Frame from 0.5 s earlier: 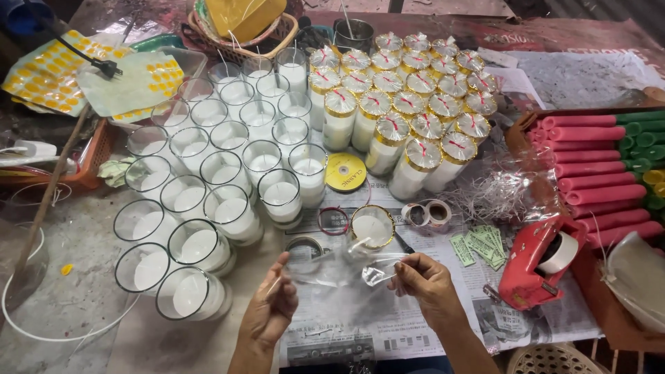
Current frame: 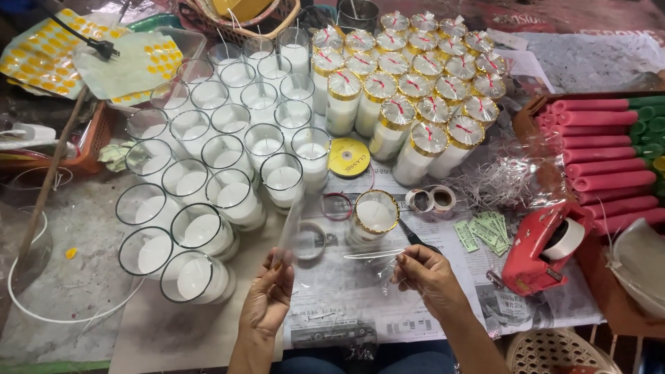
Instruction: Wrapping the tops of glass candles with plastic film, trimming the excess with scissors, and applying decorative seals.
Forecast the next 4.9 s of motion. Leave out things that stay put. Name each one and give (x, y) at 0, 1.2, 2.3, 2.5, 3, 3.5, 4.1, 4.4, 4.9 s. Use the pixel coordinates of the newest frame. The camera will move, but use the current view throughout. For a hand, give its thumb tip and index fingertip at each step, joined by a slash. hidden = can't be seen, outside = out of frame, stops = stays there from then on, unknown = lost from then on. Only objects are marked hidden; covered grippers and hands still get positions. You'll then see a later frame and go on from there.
clear plastic wrapping bag: (338, 260) (368, 277) (377, 277) (347, 282) (365, 285) (317, 237) (376, 257) (362, 265) (358, 254)
white glass candle with gold rim: (372, 220) (372, 220) (372, 220) (372, 220) (372, 220) (367, 224) (429, 222) (401, 257) (382, 240)
left hand: (280, 270)/(275, 252) (345, 269)/(342, 267) (359, 307)/(358, 304) (337, 270)/(324, 276) (337, 299)/(347, 300) (282, 243)/(299, 220) (360, 259)/(365, 244) (366, 267)/(369, 238) (363, 246)/(361, 218)
right hand: (401, 258)/(402, 260) (365, 263)/(372, 268) (387, 261)/(390, 254) (359, 295)/(363, 293) (378, 276)/(383, 258) (354, 236)/(366, 184) (451, 244)/(486, 208) (415, 277)/(446, 242) (363, 254)/(386, 206)

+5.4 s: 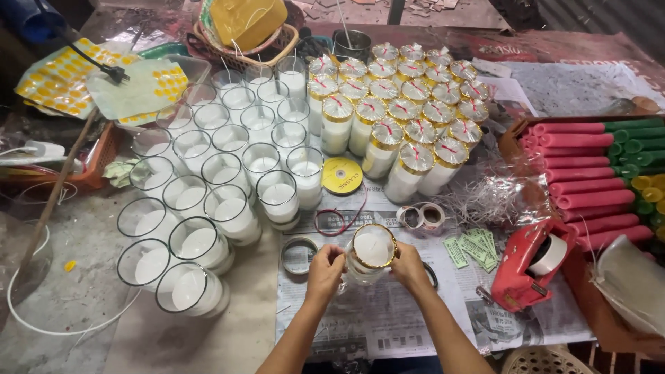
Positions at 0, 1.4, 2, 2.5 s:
clear plastic wrapping bag: (364, 278) (361, 232) (359, 246) (354, 232)
white glass candle with gold rim: (370, 256) (358, 248) (358, 248) (357, 239)
left hand: (344, 256)/(345, 254) (335, 219)/(334, 215) (382, 212)/(375, 215) (363, 189)/(354, 199)
right hand: (381, 253)/(378, 251) (405, 223)/(407, 216) (429, 257)/(424, 252) (374, 266)/(371, 245)

